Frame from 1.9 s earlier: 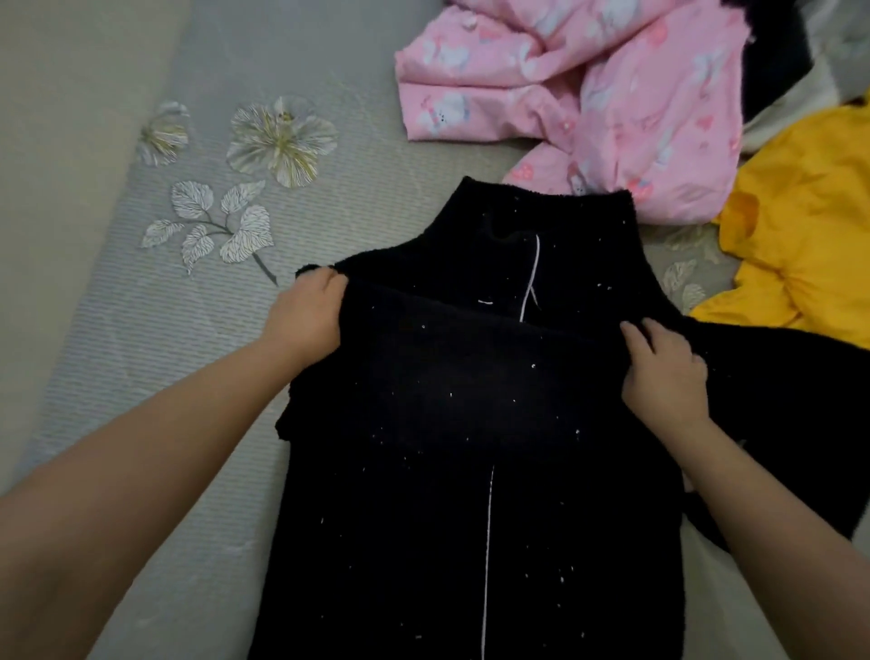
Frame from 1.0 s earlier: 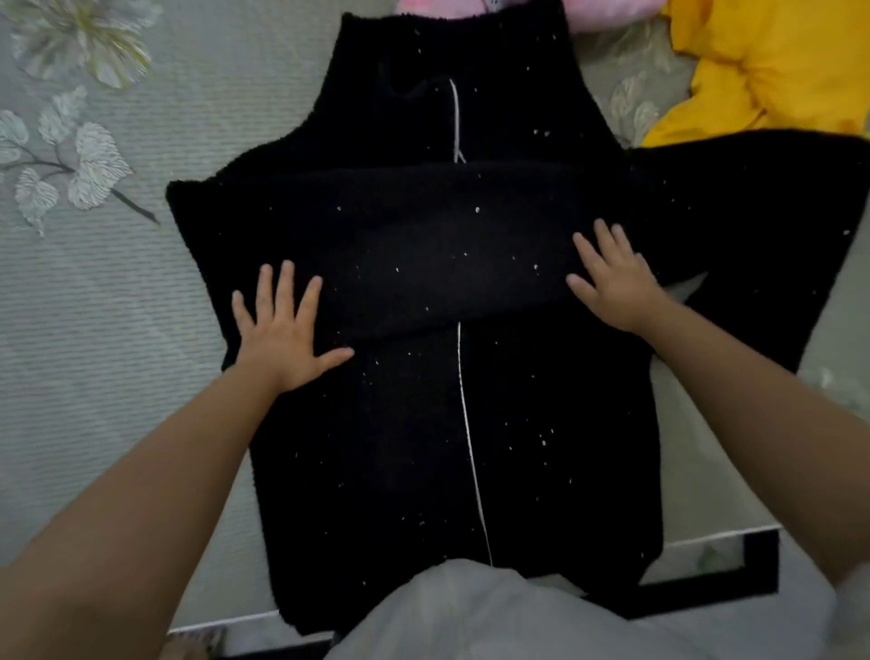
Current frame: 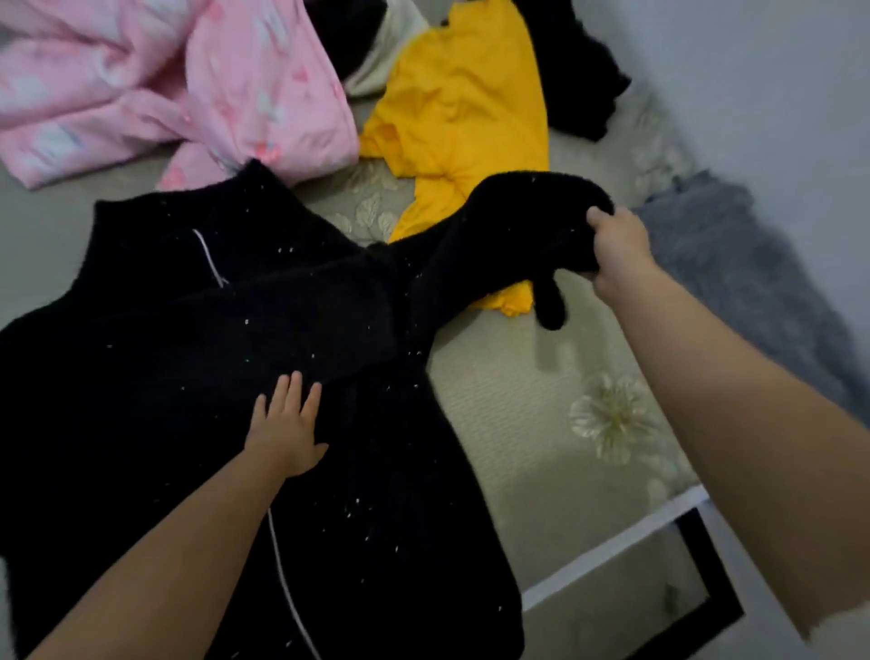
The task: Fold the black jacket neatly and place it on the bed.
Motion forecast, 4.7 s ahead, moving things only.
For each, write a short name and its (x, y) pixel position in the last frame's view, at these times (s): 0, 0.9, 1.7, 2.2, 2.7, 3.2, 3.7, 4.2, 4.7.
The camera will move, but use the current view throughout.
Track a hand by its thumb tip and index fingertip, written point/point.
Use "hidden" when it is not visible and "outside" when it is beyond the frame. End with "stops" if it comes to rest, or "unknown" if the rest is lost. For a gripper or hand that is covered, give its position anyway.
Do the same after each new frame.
black zip-up jacket: (265, 422) (214, 494) (216, 464) (236, 451) (264, 447) (289, 436) (262, 495) (227, 565) (231, 614)
left hand: (328, 436)/(313, 375) outside outside (125, 485)/(88, 442) (172, 448)/(153, 407) (274, 463)/(243, 409) outside outside outside
right hand: (586, 211)/(579, 206) (160, 463)/(150, 410) (172, 454)/(144, 406) (395, 360)/(401, 320) (429, 379)/(427, 349) (469, 405)/(467, 384) (474, 647)/(476, 579) outside outside/(449, 655)

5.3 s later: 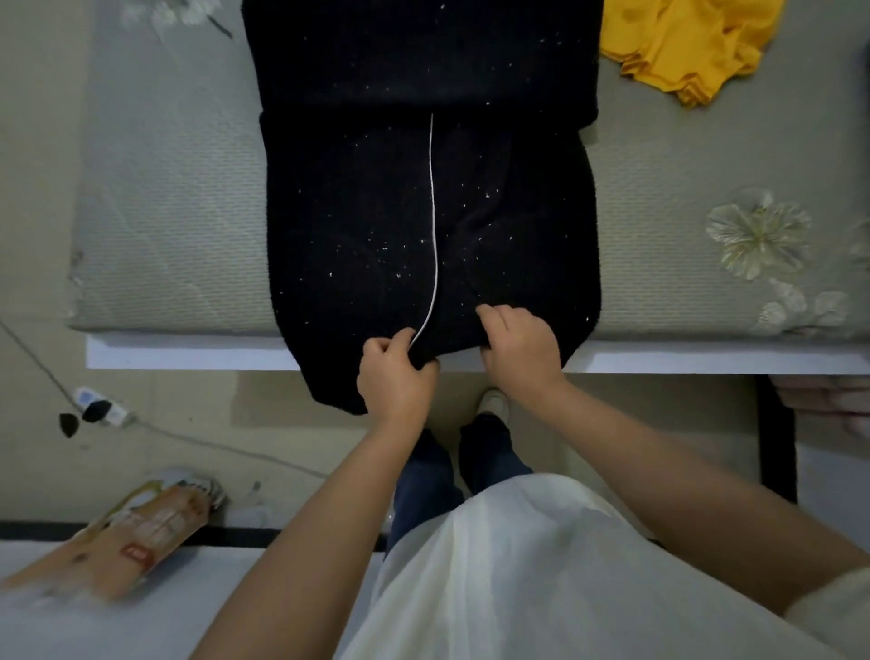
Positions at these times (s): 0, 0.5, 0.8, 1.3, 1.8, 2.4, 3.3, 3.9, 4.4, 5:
black zip-up jacket: (428, 156) (405, 188) (392, 195) (412, 186) (420, 181) (406, 185) (376, 214) (380, 230) (425, 90) (429, 97)
left hand: (426, 358)/(404, 326) (469, 386)/(429, 356) (453, 393)/(434, 351) (454, 378)/(454, 364) (457, 380)/(454, 353) (412, 422)/(403, 398) (390, 419)/(398, 382) (305, 393)/(340, 370) (343, 27)/outside (399, 62)/(388, 46)
right hand: (494, 355)/(483, 319) (490, 331)/(487, 321) (497, 328)/(492, 314) (518, 353)/(497, 341) (498, 350)/(482, 344) (451, 340)/(436, 336) (488, 293)/(474, 286) (497, 382)/(471, 372) (530, 35)/(513, 14) (447, 60)/(449, 36)

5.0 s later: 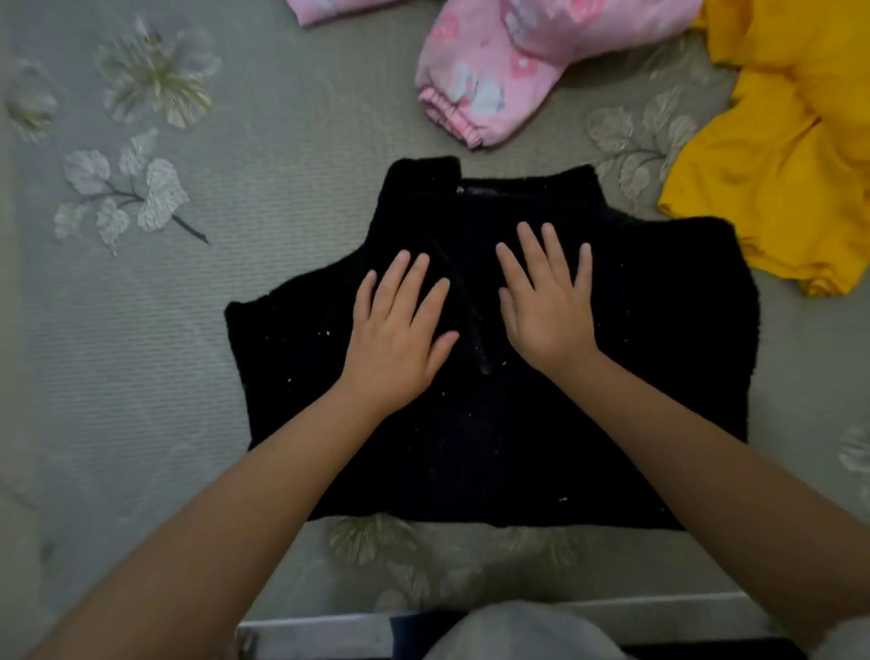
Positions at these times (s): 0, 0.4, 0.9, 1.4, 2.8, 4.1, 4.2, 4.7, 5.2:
black zip-up jacket: (489, 361) (487, 359) (487, 357) (456, 369) (485, 371) (455, 386) (449, 393) (447, 418) (452, 417)
left hand: (449, 334)/(425, 290) (293, 317)/(297, 293) (251, 429)/(239, 428) (216, 448)/(206, 436) (514, 477)/(502, 387) (358, 495)/(369, 435) (384, 544)/(387, 460) (389, 509)/(432, 468) (408, 580)/(393, 536)
right hand: (506, 295)/(505, 255) (490, 316)/(492, 282) (430, 393)/(431, 350) (456, 432)/(460, 383) (642, 438)/(653, 427) (537, 537)/(514, 484) (534, 553)/(509, 497) (510, 578)/(496, 518) (496, 555)/(492, 493)

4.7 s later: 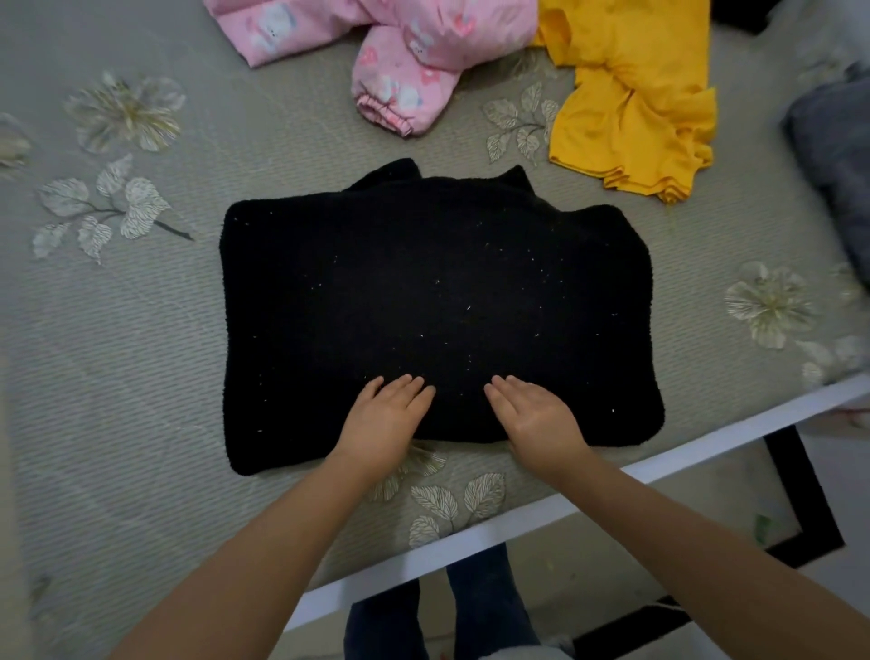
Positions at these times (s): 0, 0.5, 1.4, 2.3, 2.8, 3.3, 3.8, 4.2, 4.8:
black zip-up jacket: (438, 320) (441, 314) (467, 289) (604, 277) outside outside outside outside outside
left hand: (406, 408)/(435, 365) (439, 453)/(416, 427) (437, 423)/(459, 361) (515, 323)/(584, 266) outside outside outside outside (825, 143)/(769, 132)
right hand: (522, 445)/(497, 395) (505, 427)/(488, 374) (532, 411)/(498, 343) (673, 350)/(652, 288) outside outside outside outside outside

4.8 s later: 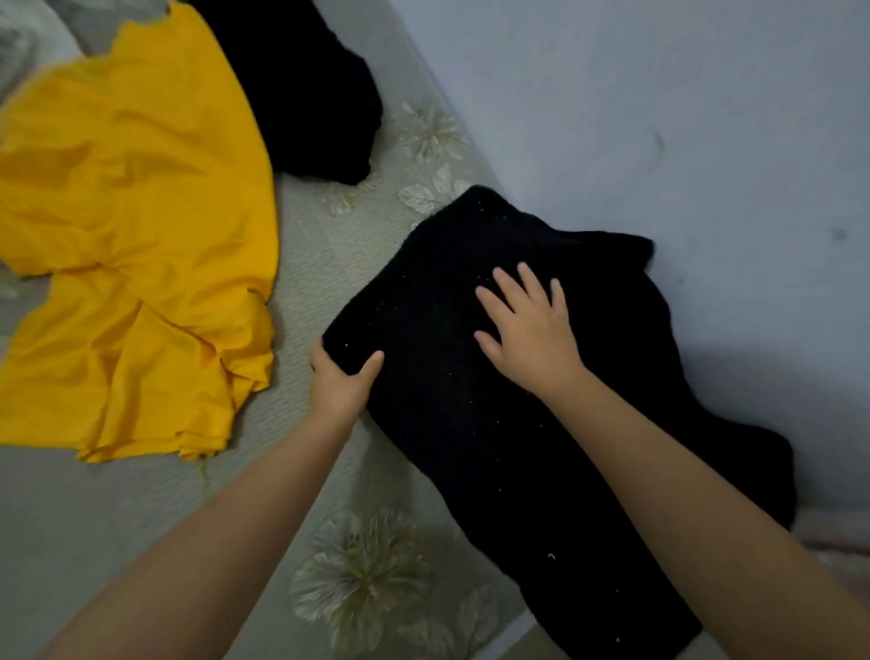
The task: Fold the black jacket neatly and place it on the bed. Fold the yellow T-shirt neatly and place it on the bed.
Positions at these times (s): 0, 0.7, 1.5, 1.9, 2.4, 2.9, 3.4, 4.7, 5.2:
black zip-up jacket: (557, 415) (510, 363) (521, 376) (504, 369) (551, 376) (535, 368) (518, 360) stops
yellow T-shirt: (143, 245) (143, 245) (143, 245) (143, 245) (143, 245) (143, 245) (143, 245) (129, 493) (80, 623)
left hand: (379, 352)/(329, 333) (373, 298)/(377, 260) (493, 402)/(464, 356) (557, 572)/(482, 505) (621, 598)/(561, 534) outside/(532, 588) outside (71, 602)/(63, 574) outside
right hand: (476, 328)/(478, 279) (450, 244)/(432, 235) (522, 350)/(513, 320) (725, 547)/(755, 518) (777, 519)/(801, 501) (603, 563)/(607, 500) (174, 557)/(179, 494) outside (151, 568)/(164, 549)

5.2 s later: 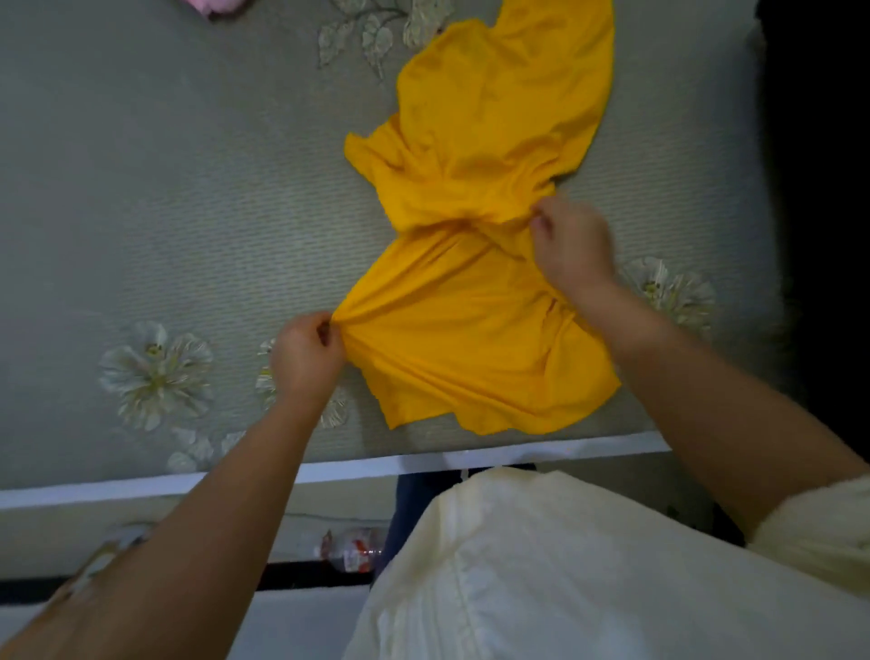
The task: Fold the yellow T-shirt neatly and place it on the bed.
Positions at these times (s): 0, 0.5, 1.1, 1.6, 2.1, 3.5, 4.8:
yellow T-shirt: (483, 231) (535, 325) (550, 318) (571, 315) (519, 359) outside outside
left hand: (326, 327)/(335, 328) (358, 411)/(356, 404) (474, 238)/(484, 179) (537, 196)/(521, 190) (337, 201)/(325, 206) outside outside
right hand: (540, 213)/(536, 210) (643, 331)/(653, 351) (618, 230)/(614, 230) (740, 274)/(735, 278) (837, 203)/(804, 188) outside outside

